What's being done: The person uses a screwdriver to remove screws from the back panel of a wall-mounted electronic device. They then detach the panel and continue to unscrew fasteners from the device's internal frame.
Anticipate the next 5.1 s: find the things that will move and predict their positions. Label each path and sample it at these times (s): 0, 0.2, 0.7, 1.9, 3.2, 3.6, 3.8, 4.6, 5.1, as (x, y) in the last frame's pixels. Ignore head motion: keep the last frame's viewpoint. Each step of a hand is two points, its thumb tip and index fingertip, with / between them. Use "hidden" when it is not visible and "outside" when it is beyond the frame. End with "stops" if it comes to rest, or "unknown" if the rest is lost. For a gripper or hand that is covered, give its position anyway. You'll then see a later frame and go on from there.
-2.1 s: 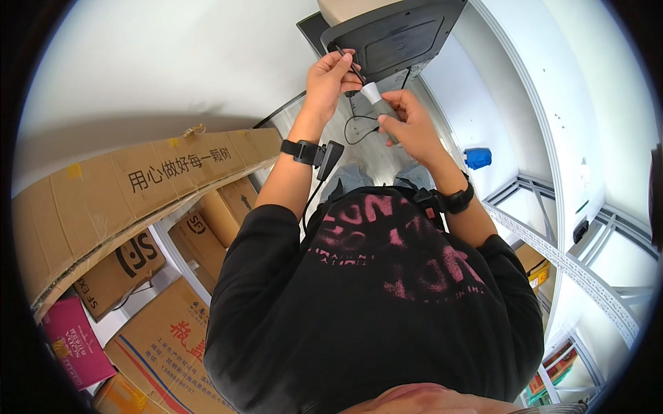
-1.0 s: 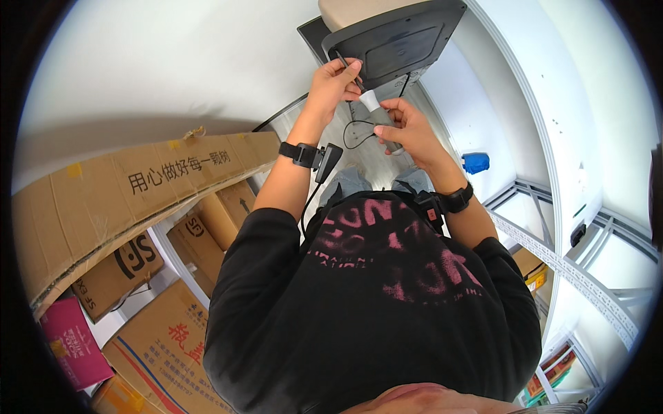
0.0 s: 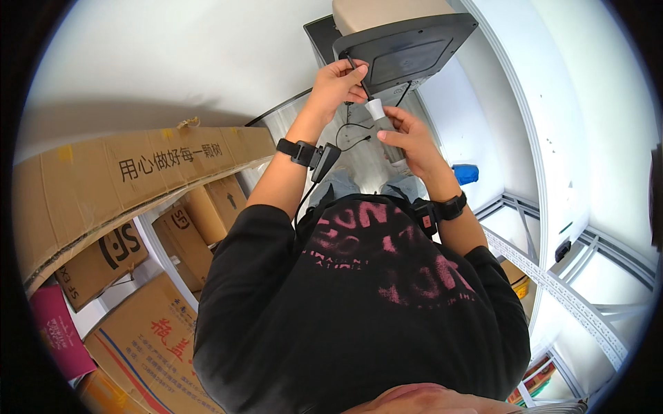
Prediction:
gray-handled screwdriver: (376, 109) (376, 110) (379, 111) (505, 177) (486, 122) (409, 123) (375, 127) (369, 128) (368, 126)
left hand: (362, 67)/(367, 68) (362, 67)/(366, 67) (362, 67)/(365, 66) (516, 119)/(516, 124) (457, 117)/(457, 115) (366, 108)/(370, 109) (350, 100)/(356, 99) (350, 95)/(352, 90) (354, 96)/(354, 94)
right hand: (384, 127)/(377, 112) (391, 121)/(376, 115) (381, 133)/(376, 119) (503, 191)/(498, 180) (490, 141)/(484, 129) (419, 136)/(408, 126) (389, 137)/(378, 132) (383, 134)/(370, 133) (375, 139)/(373, 131)

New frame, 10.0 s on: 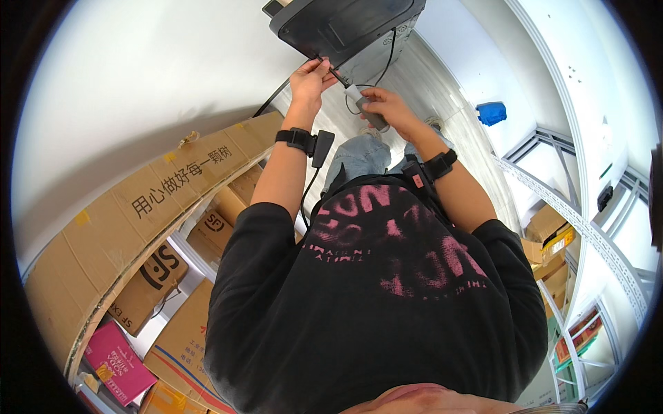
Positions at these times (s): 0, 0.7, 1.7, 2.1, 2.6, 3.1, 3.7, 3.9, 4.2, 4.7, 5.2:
gray-handled screwdriver: (353, 92) (356, 92) (366, 107) (359, 103) stops
left hand: (326, 61)/(327, 61) (325, 63)/(329, 59) (342, 84)/(343, 82) (337, 79)/(336, 77) (336, 78)/(336, 78) (341, 77)/(342, 79) stops
right hand: (362, 108)/(360, 97) (362, 117)/(361, 96) (376, 119)/(374, 114) (371, 112)/(368, 111) (368, 113)/(368, 109) (369, 117)/(368, 112) (369, 115)/(368, 111) (366, 117)/(367, 110) (368, 120)/(369, 112) (365, 120)/(368, 113) (365, 125)/(369, 107)

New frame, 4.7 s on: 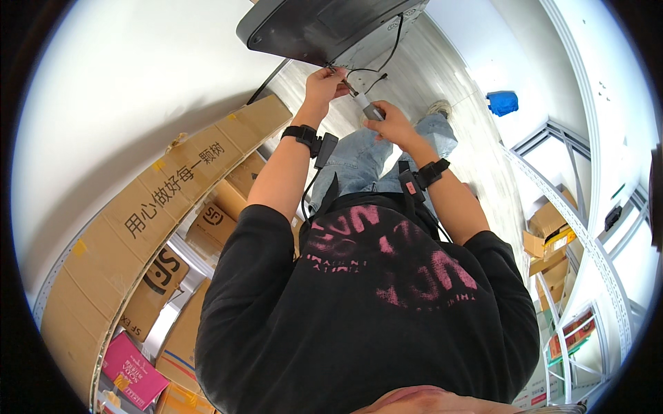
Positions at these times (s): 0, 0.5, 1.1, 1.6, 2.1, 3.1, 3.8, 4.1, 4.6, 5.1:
gray-handled screwdriver: (360, 99) (359, 100) (364, 99) (363, 103) (397, 111) (552, 131) (537, 93) (495, 38) (462, 23) (463, 19)
left hand: (343, 69)/(344, 74) (339, 69)/(341, 71) (338, 68)/(341, 69) (337, 71)/(340, 68) (363, 64)/(368, 63) (580, 68)/(580, 66) (548, 51)/(549, 45) (452, 23)/(449, 22) outside outside
right hand: (365, 120)/(369, 108) (365, 123)/(369, 102) (366, 121)/(372, 100) (367, 121)/(371, 104) (402, 131)/(405, 113) (545, 147)/(550, 135) (536, 111)/(534, 98) (502, 58)/(495, 48) (475, 41)/(466, 33) (478, 35)/(466, 29)

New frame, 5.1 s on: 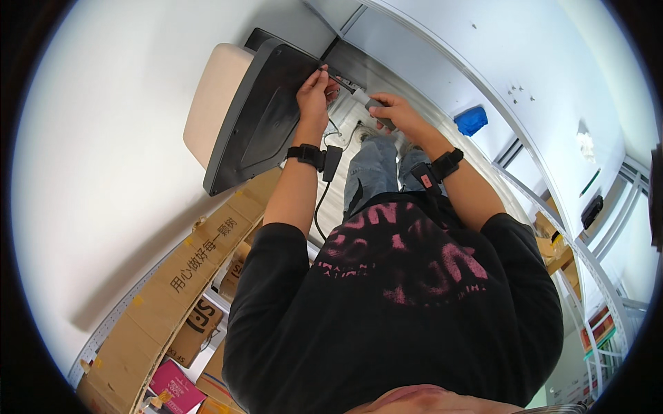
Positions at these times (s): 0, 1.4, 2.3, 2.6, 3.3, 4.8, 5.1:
gray-handled screwdriver: (359, 95) (360, 90) (360, 92) (358, 93) (360, 93) (364, 94) (373, 98)
left hand: (324, 72)/(327, 66) (331, 71)/(330, 67) (336, 69)/(339, 72) (336, 72)/(339, 74) (337, 69)/(342, 72) (335, 70)/(337, 69) (336, 69)/(338, 67)
right hand: (370, 109)/(365, 103) (369, 108)/(371, 88) (376, 115)/(373, 96) (373, 115)/(371, 97) (372, 114)/(372, 96) (378, 115)/(374, 97) (386, 119)/(381, 100)

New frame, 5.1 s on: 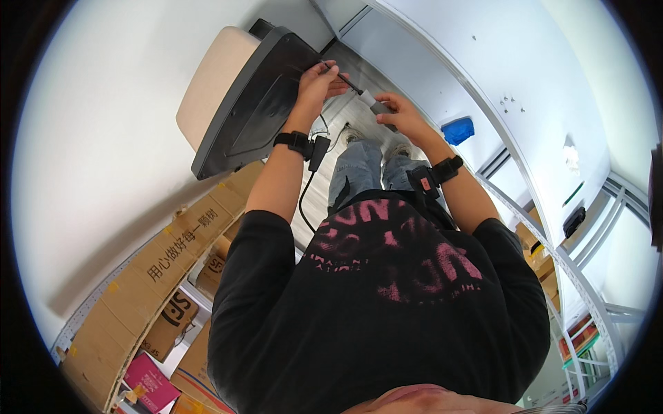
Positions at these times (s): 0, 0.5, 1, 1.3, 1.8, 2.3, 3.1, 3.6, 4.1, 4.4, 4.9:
gray-handled screwdriver: (367, 97) (439, 122) (481, 162) (480, 156) (413, 126) (354, 142) (361, 61) (359, 59) (358, 63) (356, 60) (364, 55)
black plastic back panel: (259, 108) (259, 108) (259, 108) (259, 108) (259, 108) (259, 108) (259, 108) (268, 111) (269, 115) (269, 115) (275, 117)
left hand: (334, 66)/(336, 64) (410, 66)/(412, 69) (489, 90)/(491, 87) (487, 89)/(492, 82) (367, 127)/(368, 123) (324, 122)/(329, 120) (271, 155)/(277, 150) (265, 159)/(275, 151) (257, 160)/(269, 152) (258, 160)/(271, 152) (269, 160)/(276, 152)
right hand: (378, 119)/(374, 100) (443, 145)/(442, 124) (477, 186)/(483, 170) (478, 179)/(483, 163) (423, 145)/(419, 129) (366, 154)/(361, 144) (346, 79)/(348, 62) (344, 80)/(346, 67) (349, 80)/(351, 70) (347, 79)/(347, 67) (349, 73)/(350, 59)

